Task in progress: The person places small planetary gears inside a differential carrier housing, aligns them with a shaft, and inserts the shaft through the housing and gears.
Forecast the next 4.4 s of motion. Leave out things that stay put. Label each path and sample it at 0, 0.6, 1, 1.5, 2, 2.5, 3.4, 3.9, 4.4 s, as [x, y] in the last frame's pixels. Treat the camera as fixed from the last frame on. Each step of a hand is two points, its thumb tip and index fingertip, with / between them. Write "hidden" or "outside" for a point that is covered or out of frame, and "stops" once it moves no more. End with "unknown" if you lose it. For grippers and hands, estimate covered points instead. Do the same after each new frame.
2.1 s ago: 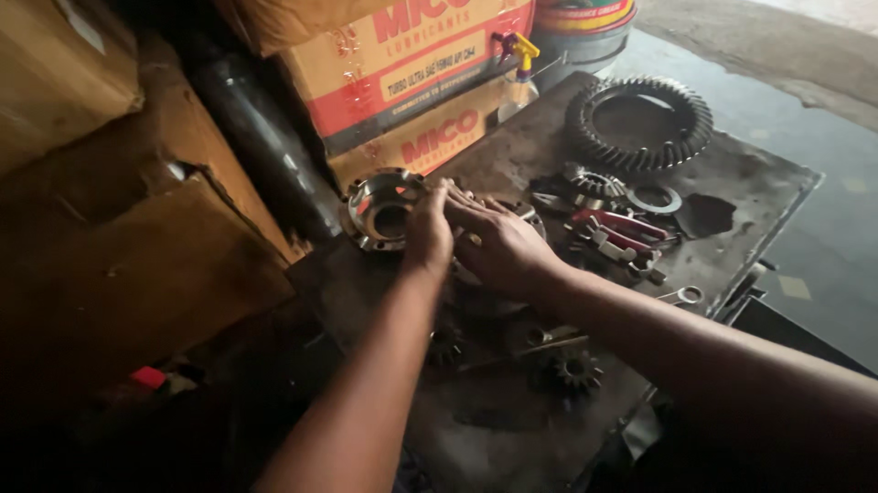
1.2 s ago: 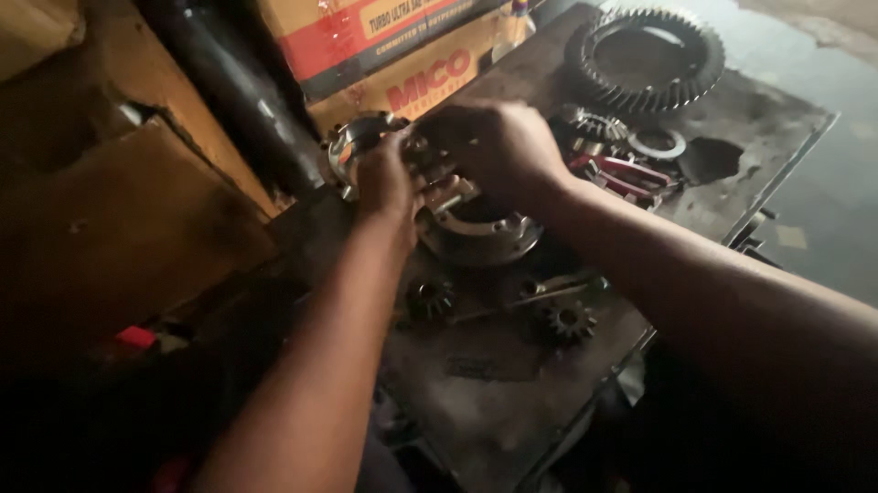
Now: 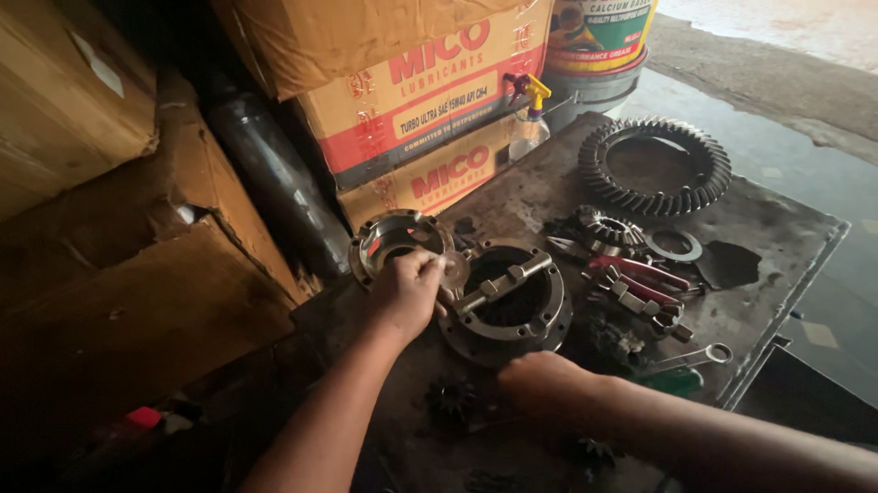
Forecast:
steel cross shaft: [503, 283] [503, 283] [503, 283] [503, 283] hidden hidden [495, 293] [490, 264] [493, 248]
small bevel planetary gear: [451, 401] [451, 401] [454, 391] [472, 320] [471, 273] [478, 279] [452, 269] [433, 252] [436, 255]
copper-coloured thrust washer: [454, 270] [447, 278] [430, 310] [419, 365] [423, 367] stops
left hand: [445, 258]/[454, 266] [444, 262]/[438, 264] [431, 297]/[419, 304] [413, 355]/[416, 357] [441, 265]/[435, 266] [428, 334]/[409, 324] [481, 277]/[447, 249] [450, 259]/[437, 241] [412, 237]/[446, 248]
right hand: [517, 412]/[523, 404] [479, 373]/[464, 357] [450, 421]/[444, 378] [495, 295]/[474, 304] [475, 276]/[467, 268] [473, 282]/[473, 268] [511, 277]/[494, 265] [527, 285]/[509, 267] [513, 261]/[516, 241]

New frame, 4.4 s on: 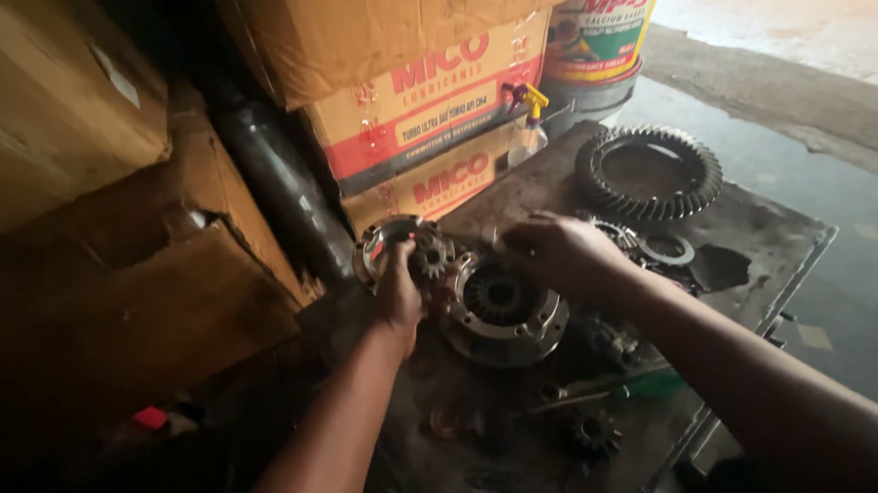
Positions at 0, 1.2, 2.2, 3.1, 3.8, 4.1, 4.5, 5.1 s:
steel cross shaft: [483, 249] [490, 245] [494, 244] [520, 252] [512, 258] [517, 252] [533, 242] [517, 260]
small bevel planetary gear: [431, 257] [469, 233] [469, 244] [489, 241] [482, 256] [490, 243] [509, 235] [490, 251]
copper-coloured thrust washer: [423, 367] [423, 367] [423, 367] [423, 367] [423, 367] [423, 367] [429, 365] [420, 268]
left hand: [408, 242]/[441, 252] [456, 244]/[466, 234] [418, 217]/[444, 230] [483, 256]/[483, 233] [477, 243]/[479, 246] [488, 250]/[488, 224] [442, 365]/[419, 337] [430, 260]/[428, 262]
right hand: [504, 263]/[507, 244] [505, 265]/[497, 246] [505, 256]/[505, 239] [524, 264]/[513, 246] [517, 271]/[512, 250] [522, 266]/[514, 247] [537, 256]/[536, 234] [522, 266]/[518, 251]

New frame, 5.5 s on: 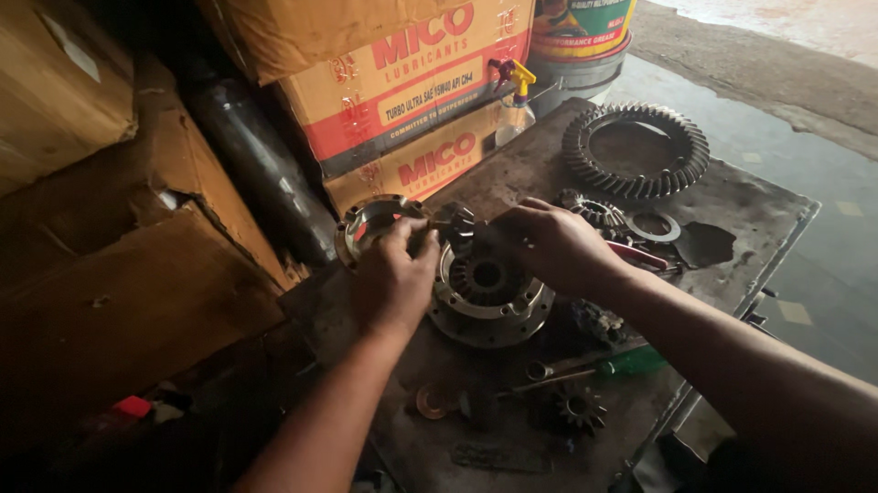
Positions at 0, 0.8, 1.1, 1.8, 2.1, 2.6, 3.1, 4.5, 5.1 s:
steel cross shaft: [483, 230] [484, 231] [481, 236] [476, 239] [473, 240] [477, 258] [450, 238] [446, 197] [461, 212]
small bevel planetary gear: [460, 226] [462, 225] [459, 229] [452, 232] [452, 232] [455, 258] [429, 244] [414, 221] [417, 227]
small bevel planetary gear: [579, 408] [579, 408] [579, 408] [579, 408] [579, 408] [579, 408] [579, 408] [545, 394] [519, 200]
left hand: [432, 231]/[422, 227] [430, 219]/[431, 210] [433, 220]/[437, 212] [439, 220]/[447, 213] [431, 227]/[441, 224] [439, 268]/[438, 249] [431, 230]/[436, 235] [400, 202]/[406, 209] [408, 215]/[412, 223]
right hand: [492, 243]/[493, 229] [497, 254]/[491, 232] [497, 261]/[489, 236] [494, 262]/[480, 242] [490, 263]/[481, 245] [492, 269]/[477, 246] [461, 250]/[448, 227] [531, 404]/[536, 365] [511, 187]/[509, 182]

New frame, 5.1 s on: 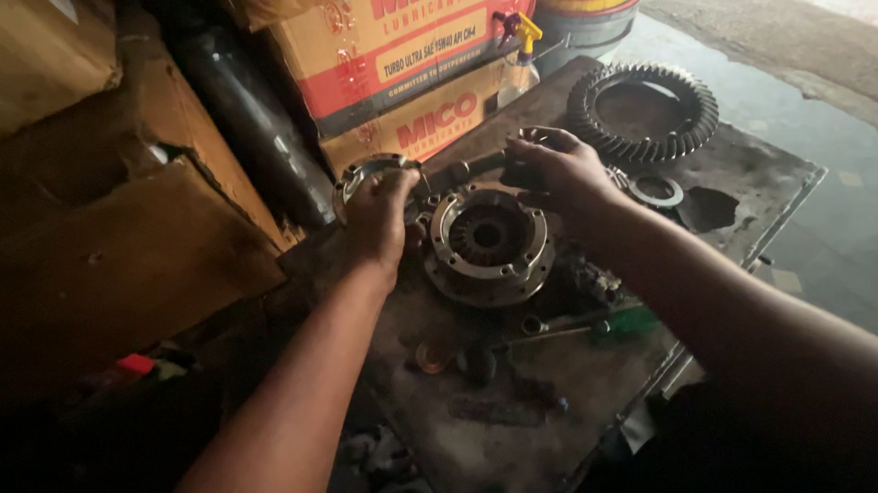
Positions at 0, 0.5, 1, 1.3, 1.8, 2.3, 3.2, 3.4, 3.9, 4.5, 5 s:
steel cross shaft: [464, 171] [455, 172] [437, 157] [425, 170] [447, 180] [421, 166] [437, 181] [437, 181] [439, 184] [467, 202] [483, 207]
small bevel planetary gear: [418, 186] [412, 189] [395, 195] [390, 197] [406, 196] [384, 187] [402, 195] [404, 193] [406, 194] [433, 200] [452, 214]
small bevel planetary gear: [525, 157] [506, 136] [465, 114] [457, 140] [481, 162] [448, 144] [462, 162] [460, 161] [462, 172] [499, 189] [512, 190]
copper-coloured thrust washer: [434, 356] [434, 356] [434, 356] [434, 356] [434, 356] [405, 357] [488, 149] [477, 156] [473, 162] hidden hidden
left hand: [410, 172]/[414, 182] [401, 171]/[402, 180] [378, 167]/[399, 176] [377, 163]/[395, 169] [395, 167]/[407, 176] [372, 160]/[389, 162] [392, 170]/[402, 178] [389, 172]/[398, 179] [389, 177]/[402, 188] [450, 205]/[439, 183] [473, 242]/[434, 165]
right hand: [516, 145]/[514, 141] [489, 148]/[494, 116] [474, 137]/[468, 97] [481, 147]/[479, 105] [529, 115]/[487, 159] [439, 370]/[418, 345] [510, 146]/[496, 126] [486, 166]/[479, 144] [489, 166]/[477, 157] [487, 219]/[486, 183] [506, 218]/[513, 185]

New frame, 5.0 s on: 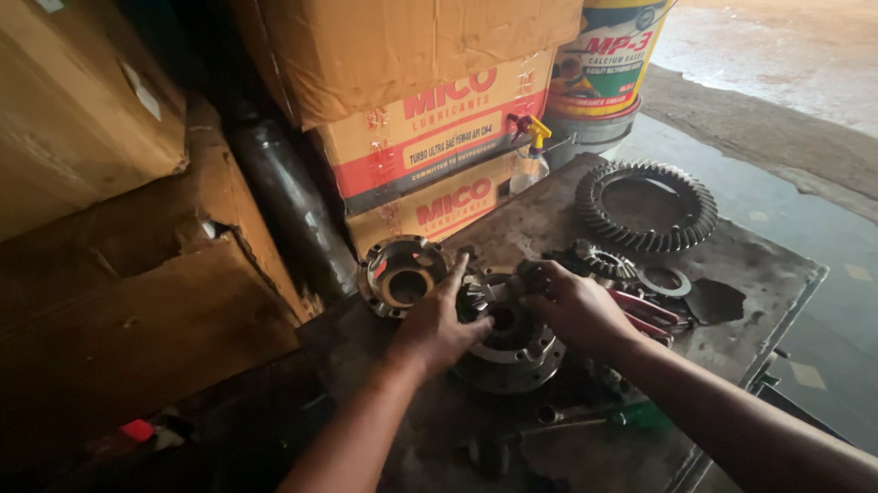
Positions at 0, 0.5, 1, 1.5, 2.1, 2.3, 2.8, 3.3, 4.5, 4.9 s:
steel cross shaft: [502, 290] [501, 307] [504, 309] [506, 315] [508, 311] [504, 318] hidden hidden hidden hidden
small bevel planetary gear: [473, 296] [475, 310] [474, 307] [478, 322] [484, 320] [477, 323] [479, 320] [479, 311] [474, 295] [472, 296]
small bevel planetary gear: [532, 278] [535, 290] [531, 294] [536, 297] hidden hidden hidden hidden hidden hidden
left hand: [493, 324]/[457, 249] [488, 336]/[467, 277] [490, 325]/[466, 272] [449, 314]/[443, 304] [384, 351]/[364, 340] [397, 351]/[379, 346] [435, 310]/[422, 308] [456, 307]/[448, 310] [464, 307]/[452, 312] [465, 303]/[450, 304]
right hand: [524, 301]/[529, 270] [525, 304]/[527, 289] [517, 305]/[529, 293] [529, 310]/[537, 282] [510, 309]/[506, 280] [506, 336]/[484, 302] [507, 332]/[491, 312] [504, 314]/[488, 306] [498, 304]/[489, 297] [499, 308]/[489, 299]

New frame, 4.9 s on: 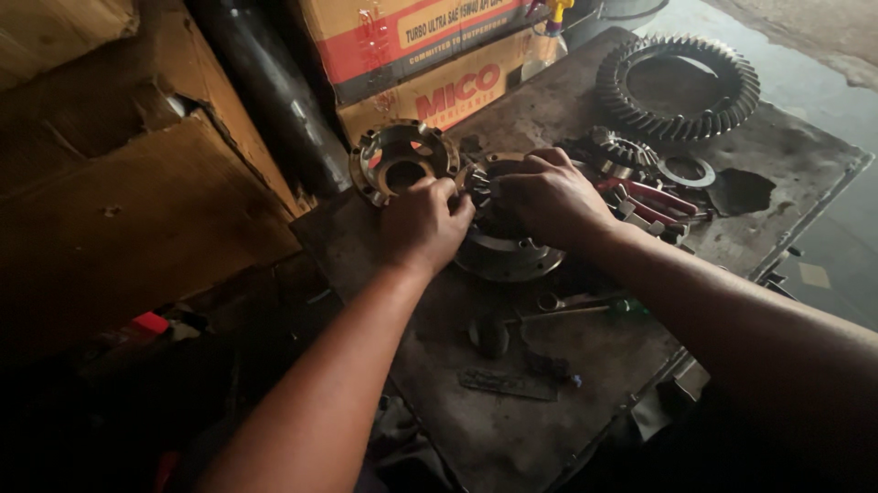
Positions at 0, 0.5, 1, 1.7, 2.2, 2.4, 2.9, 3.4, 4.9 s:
steel cross shaft: hidden [504, 188] [506, 196] [509, 208] stops
small bevel planetary gear: [477, 188] [480, 187] [481, 206] [476, 214] [477, 215] [482, 218] [474, 222] [480, 218] [481, 219]
left hand: [469, 195]/[454, 196] [464, 200]/[448, 177] [473, 223]/[469, 180] [453, 205]/[451, 203] [463, 234]/[456, 209] [465, 230]/[459, 206] [460, 202]/[454, 189] [441, 203]/[434, 186] [495, 253]/[447, 252]
right hand: [506, 200]/[496, 191] [508, 199]/[499, 187] [516, 208]/[498, 200] [534, 208]/[518, 178] [531, 217]/[515, 188] [529, 213]/[518, 193] [538, 202]/[523, 179] [534, 193]/[542, 191] [528, 188]/[523, 172]

